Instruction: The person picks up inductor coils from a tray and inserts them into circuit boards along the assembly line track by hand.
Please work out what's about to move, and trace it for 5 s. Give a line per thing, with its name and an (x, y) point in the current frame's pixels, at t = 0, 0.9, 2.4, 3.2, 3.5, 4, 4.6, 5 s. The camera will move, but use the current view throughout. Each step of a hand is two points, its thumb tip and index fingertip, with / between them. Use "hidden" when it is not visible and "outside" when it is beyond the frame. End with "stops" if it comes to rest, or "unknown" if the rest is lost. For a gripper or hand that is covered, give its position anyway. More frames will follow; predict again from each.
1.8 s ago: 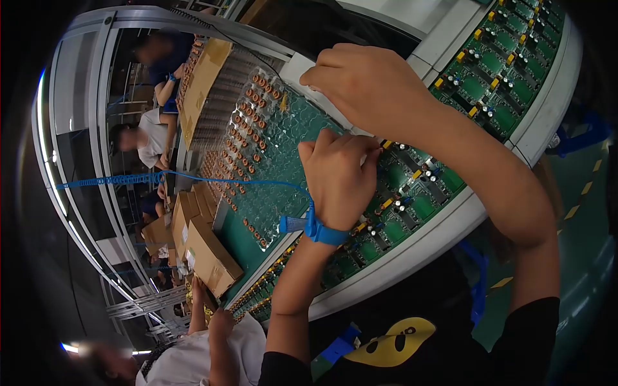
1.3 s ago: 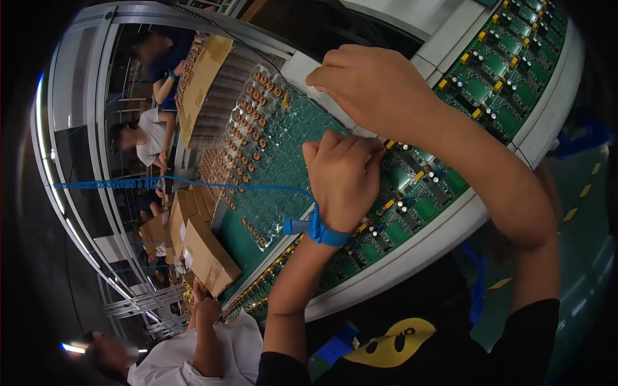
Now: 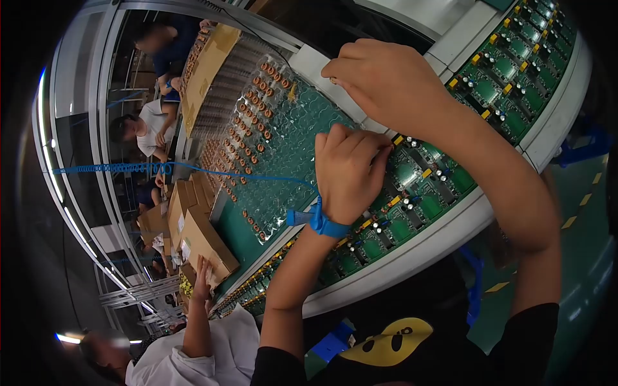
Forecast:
copper inductor coil: (332, 79) (333, 83) hidden hidden (344, 105) (400, 174) (405, 178) (405, 180)
copper inductor coil: hidden hidden hidden (238, 172) (277, 263) (335, 285) (341, 288) (341, 288)
left hand: (382, 150)/(387, 143) (384, 151)/(383, 144) (254, 165)/(247, 162) (242, 179)/(237, 177) (281, 265)/(269, 264) (337, 289)/(324, 286) (345, 289)/(332, 287) (344, 289)/(331, 287)
right hand: (346, 80)/(334, 73) (344, 83)/(336, 77) (369, 60)/(353, 53) (375, 56)/(367, 49) (352, 105)/(345, 98) (407, 174)/(396, 169) (413, 174)/(402, 171) (412, 176)/(402, 173)

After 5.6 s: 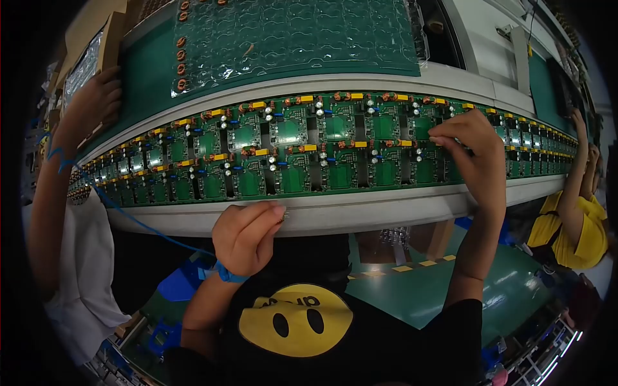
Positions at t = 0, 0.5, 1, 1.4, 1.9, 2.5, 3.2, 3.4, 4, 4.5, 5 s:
copper inductor coil: (284, 214) (286, 215) (287, 214) hidden hidden hidden hidden hidden hidden (276, 216) (454, 131)
copper inductor coil: hidden hidden hidden hidden hidden hidden hidden hidden hidden outside (530, 61)
left hand: (279, 217)/(278, 207) (281, 218)/(281, 206) (282, 217)/(285, 204) (283, 209)/(286, 201) (287, 203)/(288, 198) (278, 221)/(284, 213) (277, 233)/(286, 226) (276, 234)/(280, 228) (272, 227)/(277, 223) (270, 221)/(274, 214) (439, 136)/(453, 121)
right hand: (442, 141)/(438, 131) (440, 142)/(438, 134) (443, 144)/(437, 135) (441, 144)/(436, 135) (440, 146)/(436, 137) (440, 184)/(462, 148) (446, 185)/(466, 151) (449, 159)/(476, 127) outside outside (531, 64)/(533, 57)

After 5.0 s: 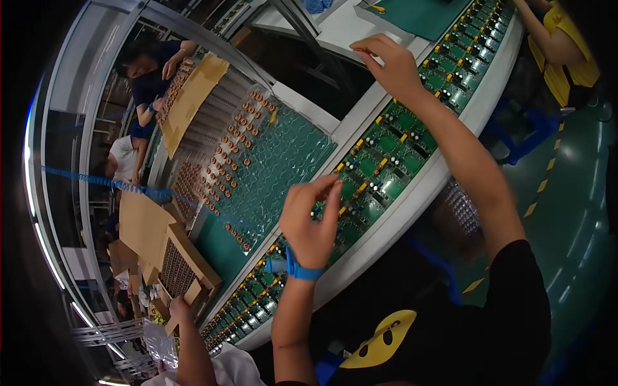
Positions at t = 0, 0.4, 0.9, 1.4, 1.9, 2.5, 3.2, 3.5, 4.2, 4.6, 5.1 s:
copper inductor coil: (339, 179) (370, 121) (374, 121) (374, 121) (375, 122) hidden hidden hidden hidden hidden hidden
copper inductor coil: (355, 50) (360, 48) (360, 48) (358, 50) (355, 51) (362, 53) (387, 133) (390, 141) stops
copper inductor coil: hidden hidden hidden hidden hidden hidden (248, 145) (249, 144) (243, 167) (252, 194) (255, 205)
left hand: (336, 189)/(330, 179) (366, 124)/(365, 118) (370, 124)/(368, 120) (370, 124)/(369, 121) (370, 126)/(371, 120) (363, 130)/(363, 124) (251, 146)/(244, 140) (250, 147)/(244, 145) (243, 171)/(239, 167) (253, 198)/(248, 192) (255, 210)/(251, 203)
right hand: (358, 51)/(353, 45) (365, 52)/(361, 44) (374, 44)/(370, 37) (380, 44)/(377, 36) (383, 44)/(380, 36) (375, 49)/(370, 40) (394, 133)/(385, 127) (396, 140)/(390, 135) stops

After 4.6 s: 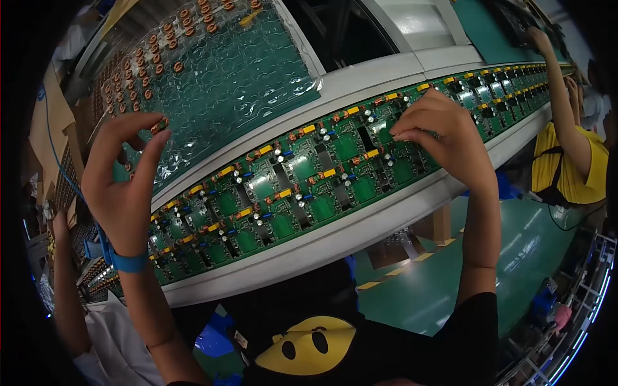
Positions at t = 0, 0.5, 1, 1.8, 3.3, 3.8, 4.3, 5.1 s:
copper inductor coil: (160, 124) (158, 146) (161, 167) (163, 181) (179, 267) (174, 267) stops
left hand: (159, 133)/(154, 121) (157, 154)/(152, 142) (159, 176)/(153, 162) (163, 188)/(157, 176) (178, 272)/(169, 263) (176, 271)/(167, 262) stops

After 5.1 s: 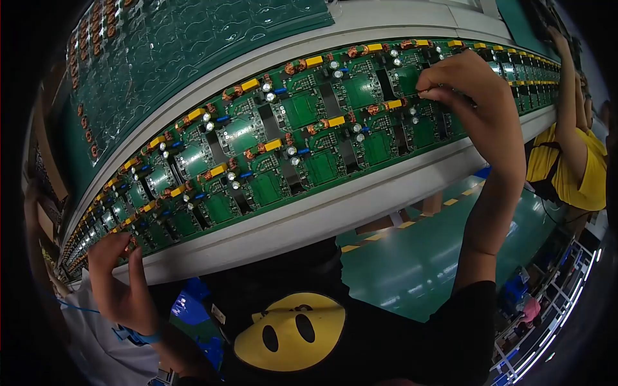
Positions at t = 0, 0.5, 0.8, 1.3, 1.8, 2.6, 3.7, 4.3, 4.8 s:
copper inductor coil: (420, 92) (420, 92) (420, 93) (422, 96) outside hidden hidden hidden hidden
copper inductor coil: (131, 245) (131, 247) (130, 250) (142, 243) (168, 250) hidden hidden hidden hidden
left hand: (132, 249)/(121, 238) (132, 251)/(122, 241) (131, 253)/(121, 243) (146, 250)/(135, 242) (174, 255)/(165, 250) (179, 259)/(168, 253) (196, 244)/(189, 238) (194, 240)/(186, 238) (195, 238)/(179, 226)
right hand: (435, 92)/(429, 81) (434, 93)/(430, 83) (435, 92)/(429, 82) (435, 100)/(433, 88) outside outside outside unknown

